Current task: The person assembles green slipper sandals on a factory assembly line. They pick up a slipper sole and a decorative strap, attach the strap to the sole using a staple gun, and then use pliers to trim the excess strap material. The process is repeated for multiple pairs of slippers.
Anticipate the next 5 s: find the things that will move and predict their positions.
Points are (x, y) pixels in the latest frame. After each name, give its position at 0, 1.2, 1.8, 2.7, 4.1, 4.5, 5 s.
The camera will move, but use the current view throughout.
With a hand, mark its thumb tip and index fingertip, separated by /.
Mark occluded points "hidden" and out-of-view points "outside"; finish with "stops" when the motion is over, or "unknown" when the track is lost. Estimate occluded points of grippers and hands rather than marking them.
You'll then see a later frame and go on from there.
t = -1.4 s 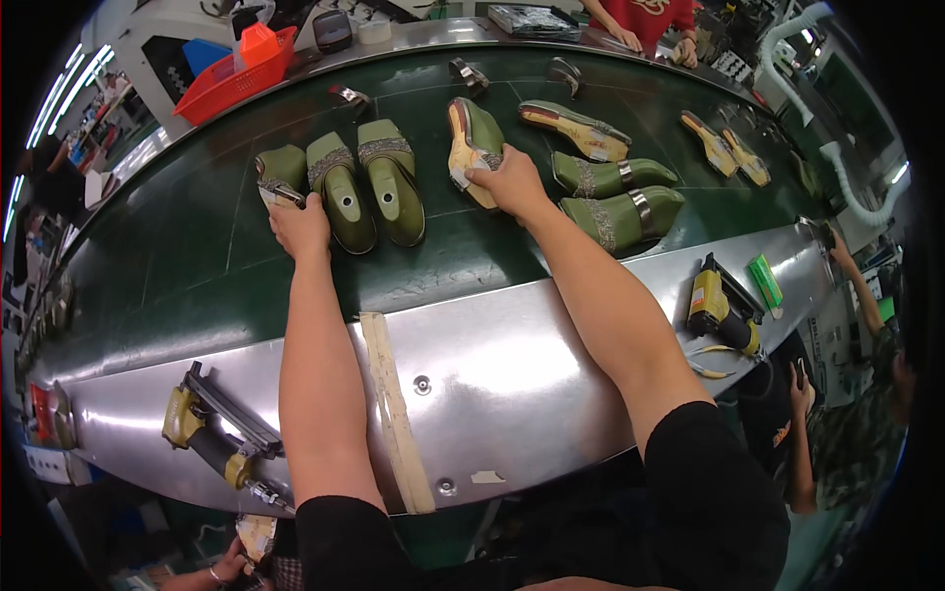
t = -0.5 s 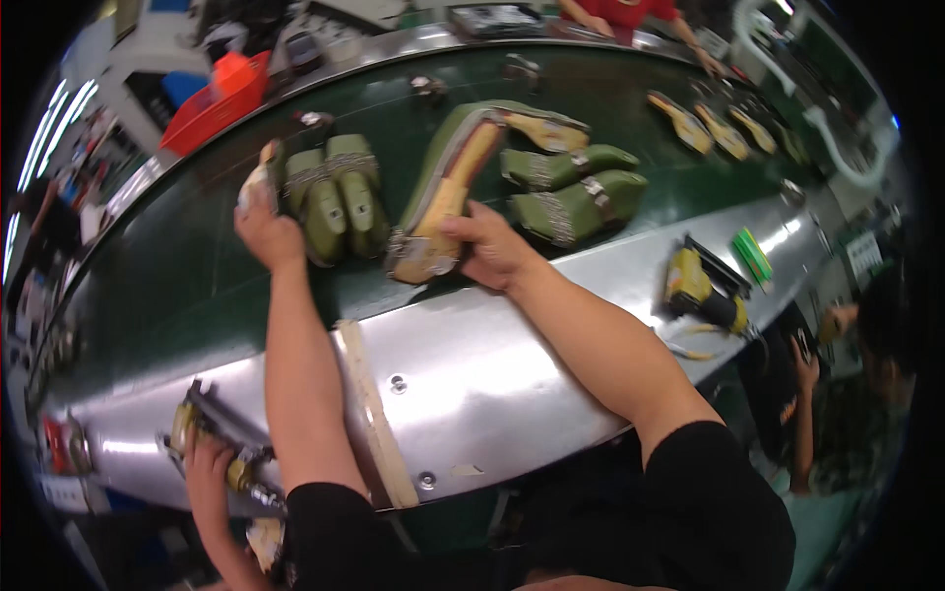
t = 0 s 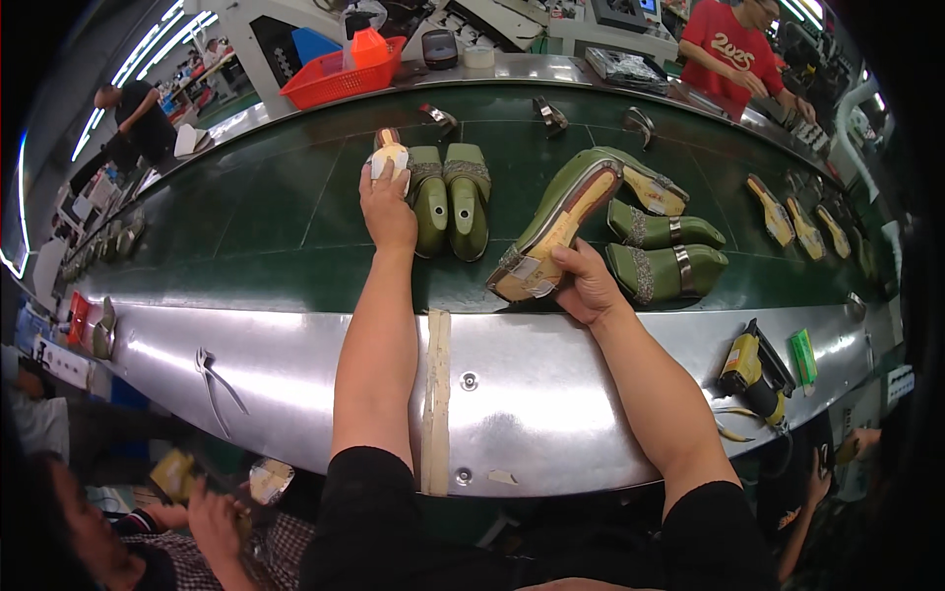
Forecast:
green sandal on last with tan sole: (388, 157) (352, 188) stops
green sandal on last with glitter band: (557, 225) (546, 230) (536, 360) stops
green sandal on last with glitter band: (650, 183) (650, 183) (613, 167) (655, 141) (590, 406) (605, 396) (605, 396)
metallic strap loop: (549, 115) (549, 115) (549, 115) (549, 115) (549, 115) (534, 114) (568, 81)
left hand: (394, 192)/(407, 173) (449, 189)/(459, 179) (532, 236)/(535, 229) (539, 243)/(538, 229) stops
right hand: (554, 250)/(538, 229) (528, 302)/(515, 250) (615, 189)/(618, 160) (661, 175)/(652, 163) (630, 353)/(610, 330) (526, 131)/(522, 113) (561, 93)/(570, 87)

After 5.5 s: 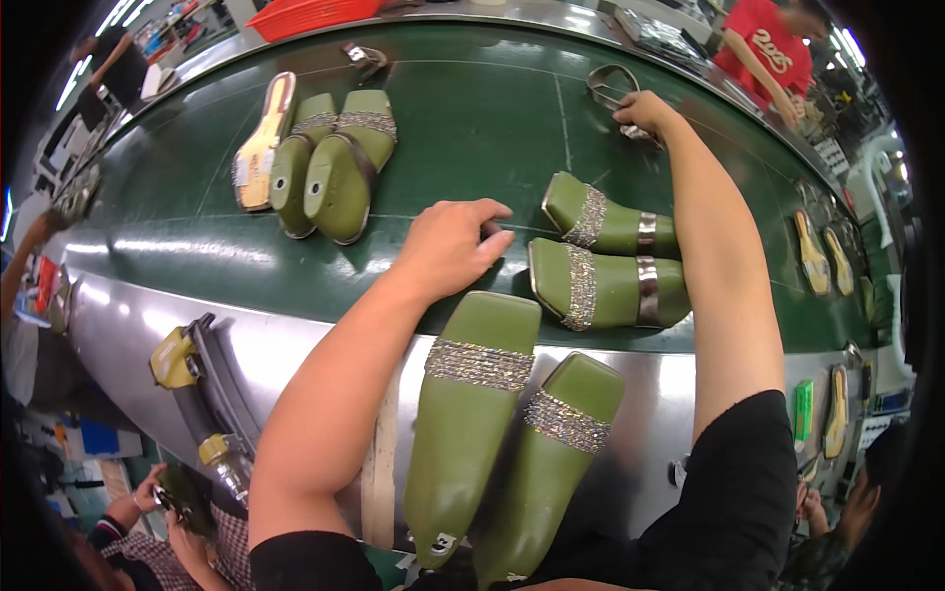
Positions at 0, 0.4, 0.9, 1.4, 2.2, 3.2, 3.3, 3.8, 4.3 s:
green sandal on last with glitter band: (468, 418) (468, 418) (468, 418) (468, 418) (468, 418) (522, 477) (547, 511) (531, 492) (546, 505)
green sandal on last with glitter band: (549, 465) (549, 465) (549, 465) (549, 465) (620, 414) (646, 419) stops
metallic strap loop: (638, 130) (566, 66) (812, 399) (749, 513) (706, 534) (628, 579) (601, 528) (536, 516) (531, 490)
metallic strap loop: (611, 87) (480, 76) (428, 210) (330, 439) (334, 422) stops
left hand: (503, 239)/(500, 214) (505, 193)/(491, 162) (414, 174)/(409, 152) (331, 435)/(328, 399) (643, 461)/(604, 402) (550, 532)/(486, 467) (548, 561)/(518, 508) (543, 499)/(552, 471) (543, 524)/(562, 479)
right hand: (614, 114)/(617, 108) (542, 116)/(542, 102) (753, 466)/(798, 440) (686, 579)/(688, 579) (649, 590)/(649, 588) outside outside outside (515, 569)/(569, 499)

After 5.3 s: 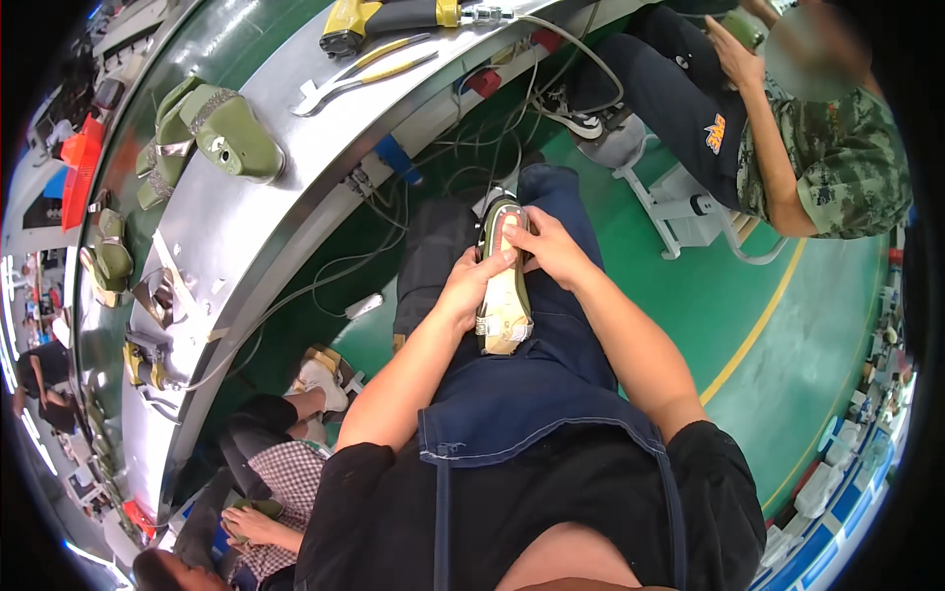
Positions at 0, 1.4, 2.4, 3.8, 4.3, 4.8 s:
yellow-handled pliers: (362, 74) (362, 74) (362, 74) (362, 74) (476, 145) (531, 242)
left hand: (512, 252)/(503, 248) (486, 216)/(485, 200) (489, 205)/(485, 197) (516, 277)/(501, 266) (516, 276)/(485, 225) (513, 278)/(480, 225)
right hand: (507, 227)/(508, 224) (509, 212)/(510, 196) (505, 201)/(508, 204) (368, 116)/(358, 73) (486, 180)/(483, 162) (551, 252)/(539, 240)

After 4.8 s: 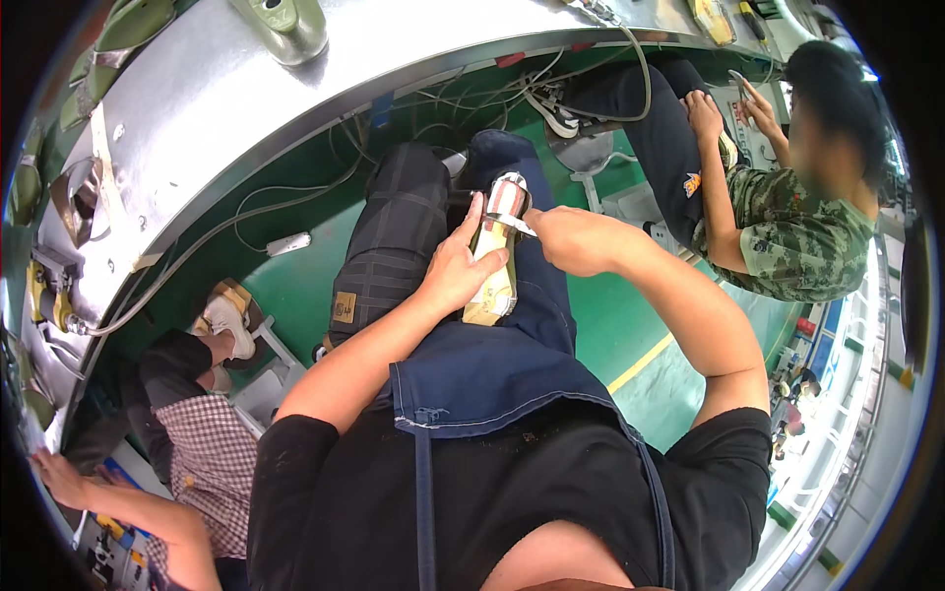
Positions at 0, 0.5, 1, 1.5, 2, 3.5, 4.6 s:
yellow-handled pliers: (523, 226) (520, 232) (518, 233) (519, 248) (523, 223) (538, 254) (520, 262)
left hand: (503, 257)/(476, 194) (504, 258)/(469, 199) (504, 257)/(469, 196) (489, 203)/(498, 217) (496, 215)/(485, 209) (519, 162)/(517, 181) (522, 179)/(511, 165)
right hand: (553, 243)/(538, 228) (555, 244)/(531, 226) (555, 239)/(540, 227) (535, 249)/(538, 238) (539, 233)/(504, 179) (564, 276)/(563, 253) (538, 284)/(542, 272)

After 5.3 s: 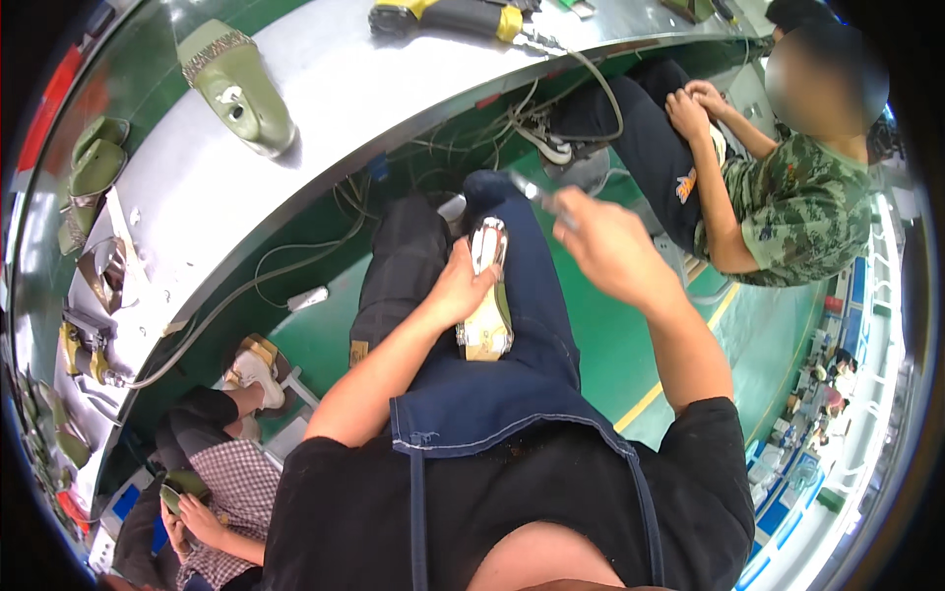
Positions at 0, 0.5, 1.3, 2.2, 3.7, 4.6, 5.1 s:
green sandal on last with glitter band: (486, 291) (486, 290) (486, 291) (484, 292) (479, 277) (496, 274) (491, 295)
metallic strap loop: (489, 239) (493, 238) (490, 239) (486, 237) (479, 269) (508, 340) (491, 291)
yellow-handled pliers: (546, 202) hidden hidden hidden (387, 55) stops
yellow and black staple gun: (450, 19) (414, 20) (561, 214) (541, 265) hidden (450, 11) (450, 11)
left hand: (496, 268)/(475, 244) (494, 270)/(474, 234) (491, 269)/(477, 237) (493, 294)/(474, 254) (494, 311)/(476, 239) (516, 334)/(477, 196) (508, 326)/(473, 232)
right hand: (561, 229)/(561, 208) (437, 14)/outside (581, 263)/(574, 238) (564, 303)/(556, 283) (431, 120)/(426, 84) (529, 352)/(550, 319) (503, 307)/(495, 228)

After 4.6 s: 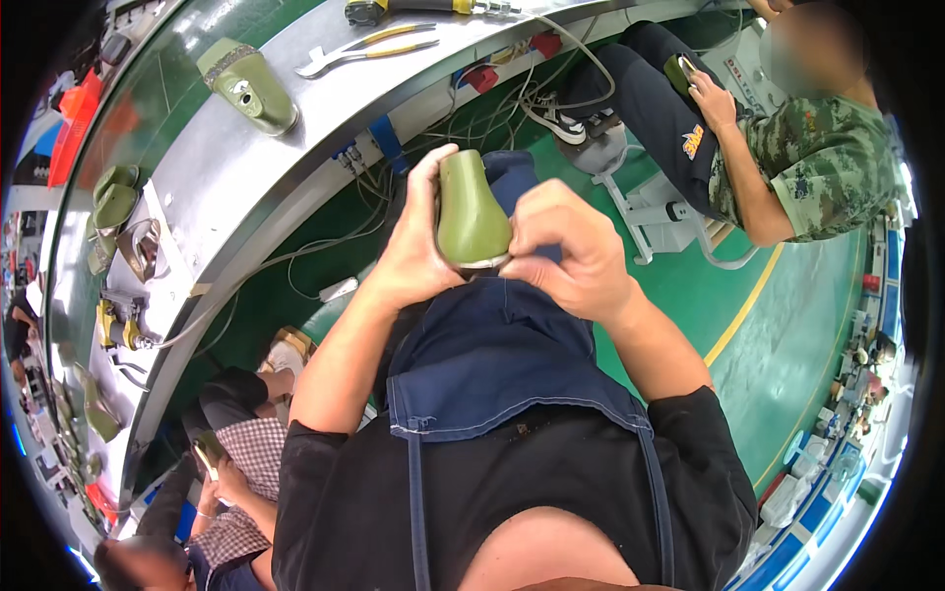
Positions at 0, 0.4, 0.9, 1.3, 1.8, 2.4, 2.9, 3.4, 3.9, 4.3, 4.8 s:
green sandal on last with glitter band: (471, 211) (481, 242) (459, 226) (419, 217) (354, 207) (189, 176) stops
green sandal on last with glitter band: (248, 86) (248, 86) (248, 86) (248, 86) (248, 86) (248, 86) (248, 86) (248, 86) (246, 72) (331, 77) (528, 259)
metallic strap loop: (475, 263) (474, 231) (465, 240) (444, 282) (300, 218) (192, 170) (193, 176) stops
metallic strap loop: (142, 248) (142, 248) (142, 248) (142, 248) (142, 248) (139, 248) (203, 191) (253, 84) (252, 72) (345, 102) (544, 218)
left hand: (500, 272)/(452, 147) (499, 273)/(464, 190) (486, 262)/(436, 183) (451, 231)/(360, 145) (381, 231)/(366, 191) (160, 269)/(150, 270) (206, 171)/(212, 150) (233, 61)/(246, 50) (239, 72)/(241, 53) (334, 130)/(321, 22) (547, 263)/(510, 232)
right hand: (501, 277)/(515, 240) (481, 243)/(471, 174) (458, 259)/(439, 174) (461, 310)/(418, 188) (412, 364)/(364, 130) (207, 201)/(195, 150) (209, 167)/(150, 115) (272, 96)/(270, 69) (261, 121)/(275, 51) (356, 75)/(339, 67) (542, 216)/(540, 215)

